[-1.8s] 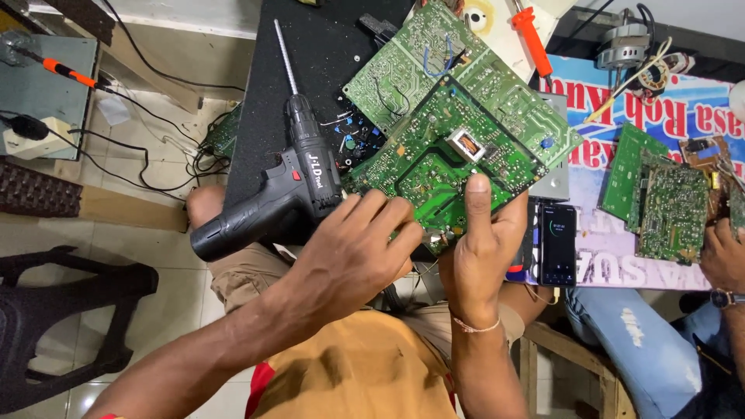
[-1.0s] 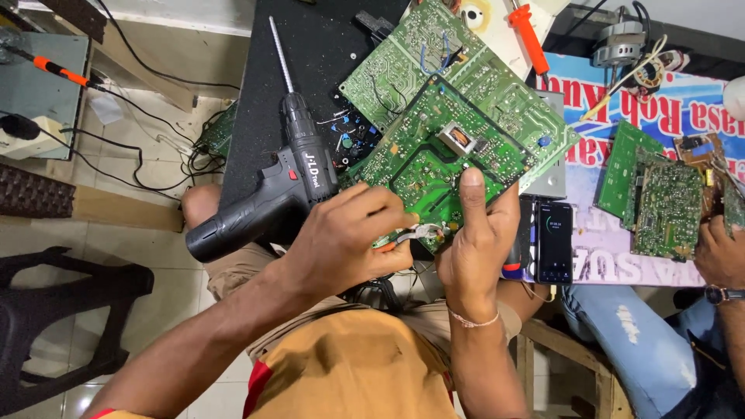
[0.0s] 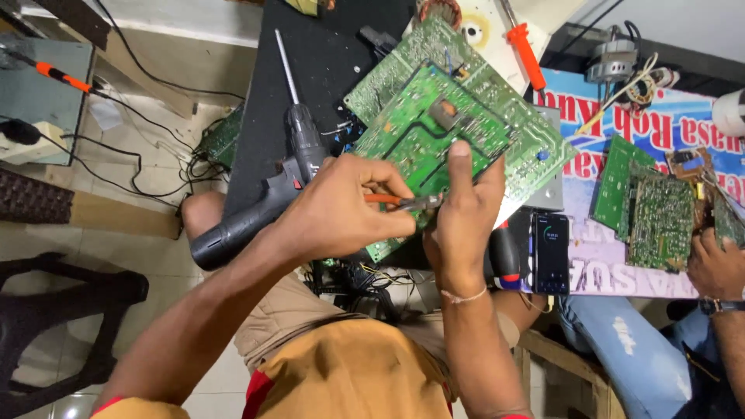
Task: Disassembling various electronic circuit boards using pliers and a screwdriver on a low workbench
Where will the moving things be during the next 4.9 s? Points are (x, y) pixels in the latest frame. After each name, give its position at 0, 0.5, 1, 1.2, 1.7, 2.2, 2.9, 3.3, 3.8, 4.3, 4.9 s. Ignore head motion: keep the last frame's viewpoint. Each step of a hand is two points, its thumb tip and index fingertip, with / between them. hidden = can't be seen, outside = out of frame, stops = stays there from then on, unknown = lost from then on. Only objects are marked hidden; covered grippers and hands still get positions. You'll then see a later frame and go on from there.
green and tan circuit board: (431, 140) (504, 125) (507, 136) (495, 129) (492, 126) (480, 136) (468, 140) (468, 143) (464, 145) (469, 144) (462, 153)
orange-handled pliers: (402, 203) (324, 131) (347, 136) (370, 203) (434, 258) (424, 249) (429, 220) (433, 234) (428, 241) (405, 223) (412, 220)
small white transformer: (445, 113) (530, 99) (533, 111) (537, 109) (534, 122) (498, 125) (479, 124) (478, 121) (473, 124) (481, 127) (472, 134)
left hand: (411, 224)/(407, 206) (321, 142)/(318, 126) (353, 154)/(347, 132) (372, 205)/(392, 197) (434, 251)/(455, 275) (429, 243)/(441, 269) (444, 227)/(430, 207) (436, 221)/(446, 213) (440, 217)/(446, 219) (394, 225)/(404, 196) (401, 218)/(415, 183)
right hand: (449, 150)/(468, 122) (531, 137)/(544, 120) (541, 145)/(546, 136) (544, 146)/(541, 144) (535, 170)/(548, 131) (511, 170)/(535, 127) (495, 170)/(506, 133) (483, 160)/(512, 127) (483, 164)/(520, 127) (496, 170)/(516, 126) (488, 177)/(505, 136)

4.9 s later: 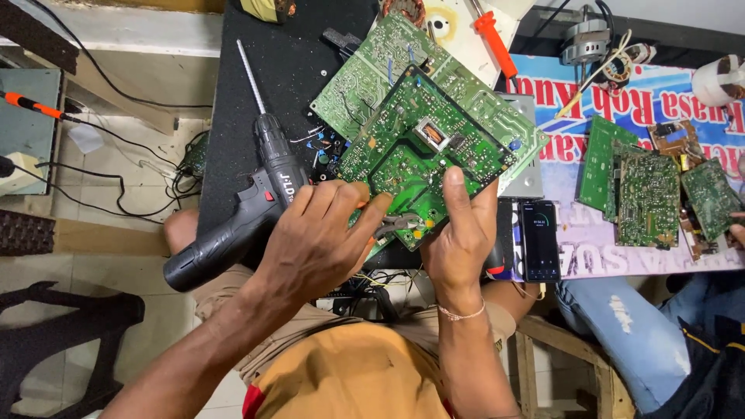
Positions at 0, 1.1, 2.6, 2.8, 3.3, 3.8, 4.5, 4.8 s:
green and tan circuit board: (424, 154) (422, 156) (413, 159) (413, 157) (421, 154) (450, 154) (449, 156) (424, 169)
orange-handled pliers: (384, 225) (391, 221) (378, 216) (378, 212) (369, 193) (284, 129) (287, 133) (346, 170)
small white transformer: (432, 134) (429, 130) (425, 129) (426, 128) (436, 125) (468, 124) (464, 129) (432, 142)
left hand: (374, 224)/(382, 188) (381, 216)/(397, 196) (364, 224)/(385, 204) (360, 217)/(387, 195) (360, 203)/(384, 183) (274, 135)/(294, 121) (293, 146)/(305, 123) (359, 180)/(372, 159)
right hand: (451, 176)/(466, 132) (452, 169)/(467, 129) (438, 168)/(451, 134) (436, 168)/(448, 140) (445, 161)/(479, 130) (481, 163)/(500, 137) (481, 168)/(499, 141) (467, 172)/(468, 143)

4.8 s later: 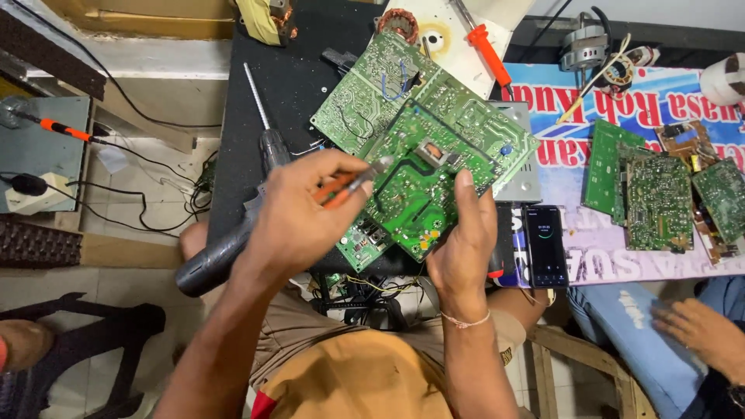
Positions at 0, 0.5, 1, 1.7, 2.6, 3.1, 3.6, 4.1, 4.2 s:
green and tan circuit board: (426, 180) (435, 181) (424, 193) (424, 194) (431, 190) (424, 189) (422, 190) (439, 187) (443, 187)
orange-handled pliers: (349, 184) (383, 180) (373, 181) (365, 188) (408, 201) (402, 196) (398, 196) (406, 198) (407, 200)
small white transformer: (432, 155) (419, 180) (403, 193) (399, 197) (425, 168) (417, 165) (412, 166) (432, 165) (433, 170)
left hand: (361, 192)/(373, 173) (415, 184)/(396, 174) (409, 192)/(404, 172) (399, 201)/(397, 180) (430, 207)/(401, 189) (425, 198)/(399, 185) (411, 199)/(396, 189) (424, 201)/(406, 190) (427, 205)/(409, 191)
right hand: (466, 182)/(467, 155) (438, 199)/(453, 191) (437, 204)/(444, 198) (431, 207)/(438, 202) (467, 197)/(472, 173) (458, 206)/(469, 180) (445, 195)/(472, 165) (446, 202)/(465, 172) (450, 207)/(467, 181)

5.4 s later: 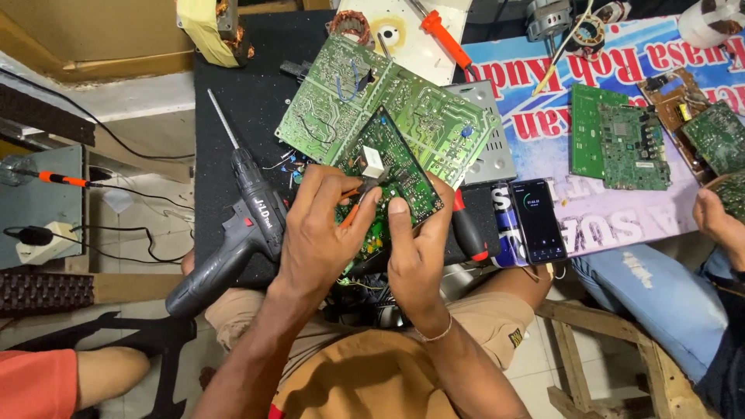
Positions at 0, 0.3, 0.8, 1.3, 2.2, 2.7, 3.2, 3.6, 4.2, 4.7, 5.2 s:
green and tan circuit board: (387, 180) (384, 186) (381, 190) (382, 191) (399, 190) (404, 186) (400, 190) (406, 196) (411, 194) stops
orange-handled pliers: (356, 196) (347, 193) (340, 189) (342, 187) (271, 161) (252, 171) (304, 180) (327, 198) (327, 176) (355, 153) (348, 167)
small white transformer: (370, 162) (370, 161) (369, 161) (372, 164) (300, 136) (287, 167) stops
left hand: (375, 191)/(362, 188) (368, 190)/(352, 183) (357, 184)/(340, 174) (360, 182)/(344, 172) (289, 164)/(276, 160) (262, 179)/(248, 164) (315, 187)/(313, 171) (361, 196)/(344, 169) (349, 171)/(340, 156) (382, 146)/(369, 132) (364, 161)/(355, 143)
right hand: (398, 203)/(406, 178) (405, 201)/(414, 172) (401, 193)/(414, 162) (398, 195)/(410, 165) (427, 190)/(434, 159) (433, 186)/(444, 160) (446, 188)/(443, 170) (464, 185)/(445, 166) (479, 185)/(453, 172) (456, 204)/(435, 184) (471, 203)/(449, 175)

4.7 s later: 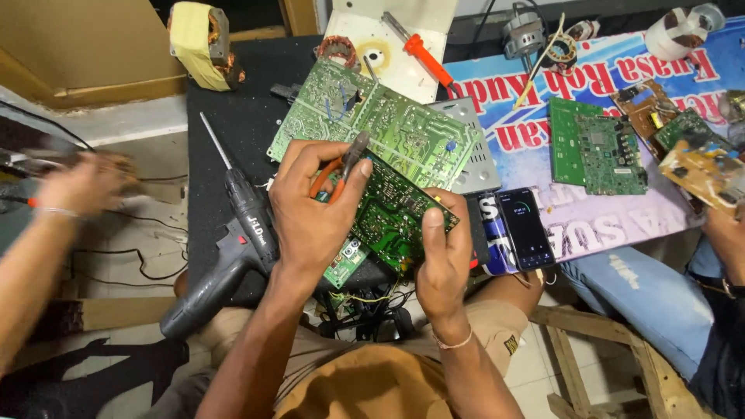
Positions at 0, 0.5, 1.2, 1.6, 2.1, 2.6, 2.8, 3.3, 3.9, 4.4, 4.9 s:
green and tan circuit board: (392, 209) (396, 207) (390, 229) (386, 231) (369, 233) (376, 228) (382, 226) (383, 225) (392, 208) (394, 181) (399, 173)
orange-handled pliers: (340, 170) (333, 183) (321, 195) (311, 205) (300, 200) (268, 194) (265, 188) (240, 192) (287, 248) (320, 245) (343, 245)
left hand: (366, 162)/(353, 150) (349, 178)/(340, 160) (312, 182)/(325, 173) (314, 194)/(305, 198) (298, 207)/(299, 200) (273, 209)/(278, 192) (263, 196)/(264, 181) (254, 198)/(252, 176) (309, 249)/(311, 236) (356, 252)/(342, 236) (382, 248)/(358, 237)
right hand: (438, 216)/(419, 198) (452, 215)/(431, 188) (439, 195)/(407, 189) (422, 189)/(397, 190) (391, 200)/(375, 200) (405, 192)/(386, 191) (412, 193)/(393, 190) (426, 196)/(408, 189) (452, 185)/(429, 184) (461, 190)/(435, 165) (470, 190)/(445, 158)

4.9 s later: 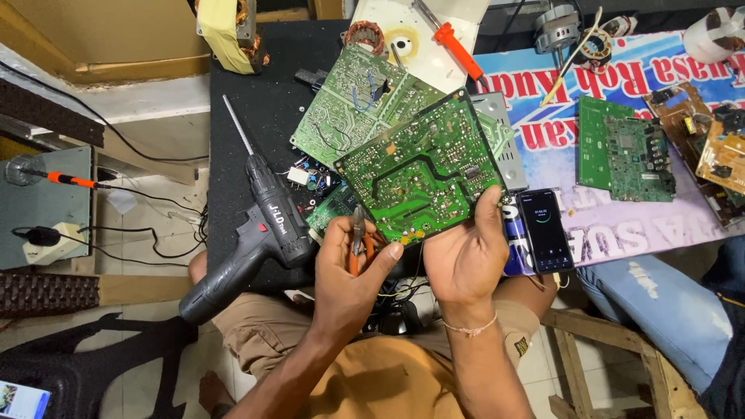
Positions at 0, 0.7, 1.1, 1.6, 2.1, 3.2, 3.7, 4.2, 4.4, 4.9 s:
green and tan circuit board: (421, 170) (430, 200) (445, 229) (439, 229) (440, 231) (422, 212) (427, 217) (418, 227) (413, 240) (404, 240)
orange-handled pliers: (359, 241) (349, 251) (347, 260) (332, 253) (337, 243) (319, 240) (318, 239) (309, 232) (316, 226) (306, 215)
left hand: (399, 247)/(374, 233) (391, 244)/(363, 238) (366, 233)/(360, 248) (361, 252)/(347, 235) (374, 256)/(356, 232) (356, 250)/(331, 240) (357, 240)/(337, 231) (351, 221)/(326, 209) (359, 228)/(334, 206) (344, 219)/(329, 204)
right hand: (496, 190)/(471, 157) (486, 184)/(448, 154) (490, 192)/(428, 160) (474, 208)/(429, 163) (466, 204)/(421, 165) (433, 233)/(434, 207) (435, 235)/(440, 207) (426, 246)/(427, 225) (414, 255)/(413, 256) (413, 252)/(413, 249)

